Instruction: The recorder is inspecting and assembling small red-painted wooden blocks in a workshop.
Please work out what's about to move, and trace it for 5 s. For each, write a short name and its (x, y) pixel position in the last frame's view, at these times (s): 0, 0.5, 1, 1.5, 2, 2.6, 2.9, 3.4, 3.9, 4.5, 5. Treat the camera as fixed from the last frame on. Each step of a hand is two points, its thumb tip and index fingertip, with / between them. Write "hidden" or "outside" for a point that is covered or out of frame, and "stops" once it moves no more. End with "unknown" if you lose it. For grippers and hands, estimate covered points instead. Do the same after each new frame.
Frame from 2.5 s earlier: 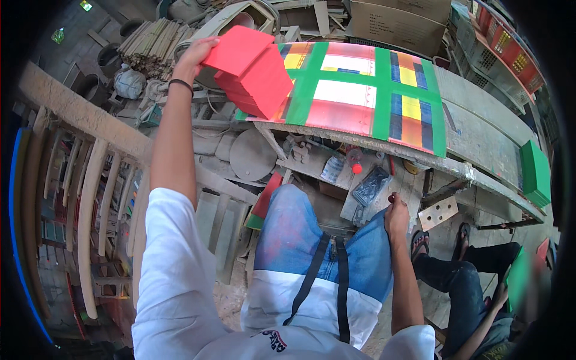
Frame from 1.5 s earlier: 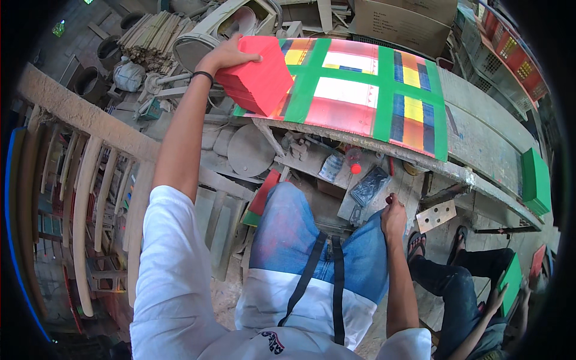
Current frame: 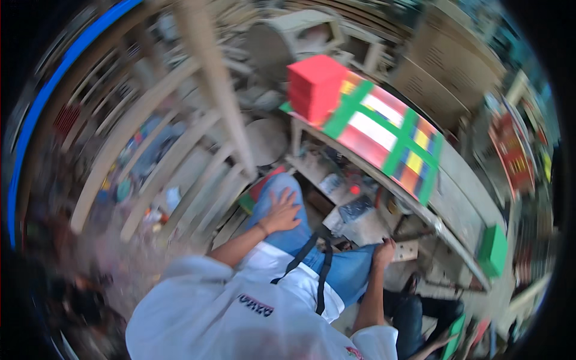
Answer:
left hand: (299, 221)/(298, 207) (300, 219)/(298, 209) (297, 193)/(289, 185) (295, 207)/(291, 201) (298, 207)/(296, 190) (296, 205)/(294, 190) (295, 205)/(293, 189) (295, 204)/(292, 189) (298, 206)/(293, 188) (298, 207)/(293, 191) (287, 210)/(285, 194)

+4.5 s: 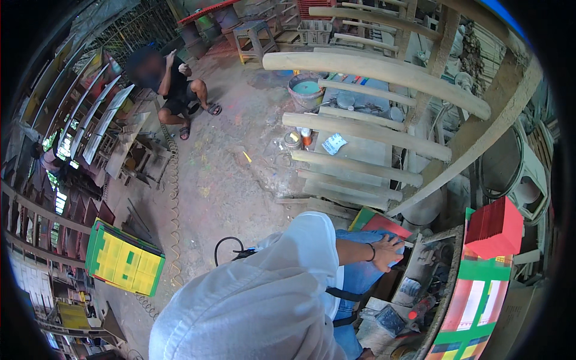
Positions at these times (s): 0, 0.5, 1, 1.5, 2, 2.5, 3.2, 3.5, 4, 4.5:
red board with gray center: (385, 225) (385, 225) (385, 225) (385, 225) (385, 225) (385, 225) (390, 243) (387, 240) (377, 229) (378, 228)
small reddish sandpaper piece: hidden (366, 353) (371, 350) (470, 324) (469, 318) (468, 315) (469, 316) (467, 314) (468, 312) (460, 319)
left hand: (384, 271)/(397, 259) (377, 262)/(391, 253) (381, 265)/(394, 256) (384, 264)/(396, 254) (386, 266)/(396, 257) (396, 243)/(395, 237) (384, 241)/(388, 236) (376, 235)/(382, 230) (358, 227)/(368, 221) (364, 205)/(375, 204)
right hand: (364, 349)/(364, 350) (365, 353)/(372, 352) (368, 354)/(377, 356) (474, 331)/(477, 329) (461, 327)/(465, 331) (463, 314)/(472, 316) (463, 315)/(472, 317) (462, 312)/(471, 315) (461, 310)/(470, 313) (456, 324)/(459, 320)

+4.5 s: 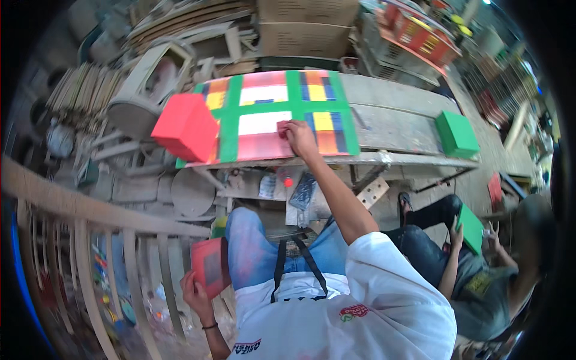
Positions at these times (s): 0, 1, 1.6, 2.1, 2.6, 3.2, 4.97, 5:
flat red wooden block: (177, 115) (177, 115) (177, 115) (177, 115) (177, 115) (171, 116) (302, 106) (303, 105)
stack of red wooden blocks: (188, 129) (188, 129) (188, 129) (188, 129) (188, 129) (185, 127) (300, 120) (301, 120)
red board with gray center: (212, 267) (246, 183) (277, 143) (289, 158) stops
small reddish sandpaper piece: (284, 129) (340, 219) (339, 220) (345, 209) (330, 108) (226, 78) hidden hidden
left hand: (199, 281)/(195, 272) (194, 207)/(186, 207) (260, 172)/(251, 173) (253, 180)/(254, 177) (183, 153)/(191, 160) (172, 145)/(186, 149) (272, 115)/(278, 121) (273, 115)/(278, 120)
right hand: (289, 131)/(285, 128) (348, 217)/(347, 213) (346, 218)/(346, 215) (353, 210)/(349, 207) (335, 104)/(334, 101) (207, 87)/(209, 95) (327, 98)/(320, 105) (327, 97)/(320, 104)

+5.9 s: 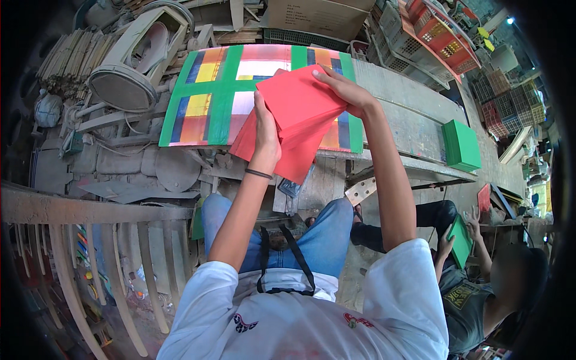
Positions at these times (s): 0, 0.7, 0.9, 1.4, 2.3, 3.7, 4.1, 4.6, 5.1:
flat red wooden block: (301, 95) (302, 96) (303, 96) (305, 88) (296, 114) (279, 129) (279, 128) (278, 132) (278, 138)
stack of red wooden blocks: (301, 107) (301, 108) (303, 104) (305, 89) (300, 97) (288, 104) stops
left hand: (254, 93)/(273, 89) (259, 94)/(276, 95) (259, 93)/(272, 91) (258, 73)/(274, 70) (255, 114)/(270, 69) (241, 125)/(255, 111) (239, 109)/(260, 97) (242, 89)/(267, 82) (241, 93)/(266, 87)
right hand: (312, 73)/(318, 70) (338, 78)/(322, 88) (340, 82)/(321, 90) (348, 80)/(327, 78) (320, 120)/(332, 103) (326, 125)/(326, 108) (331, 118)/(328, 103) (332, 106)/(328, 94) (332, 110)/(322, 97)

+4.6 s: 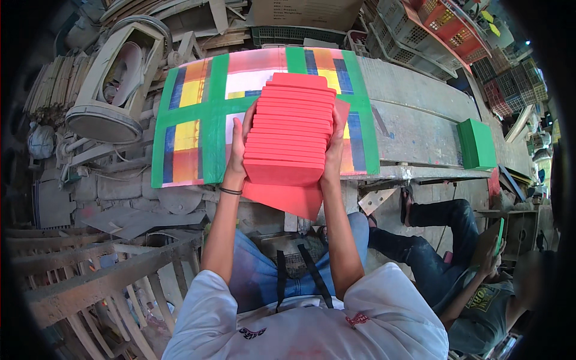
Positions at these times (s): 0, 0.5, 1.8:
left hand: (231, 118)/(261, 100) (231, 122)/(259, 107) (251, 129)/(256, 115)

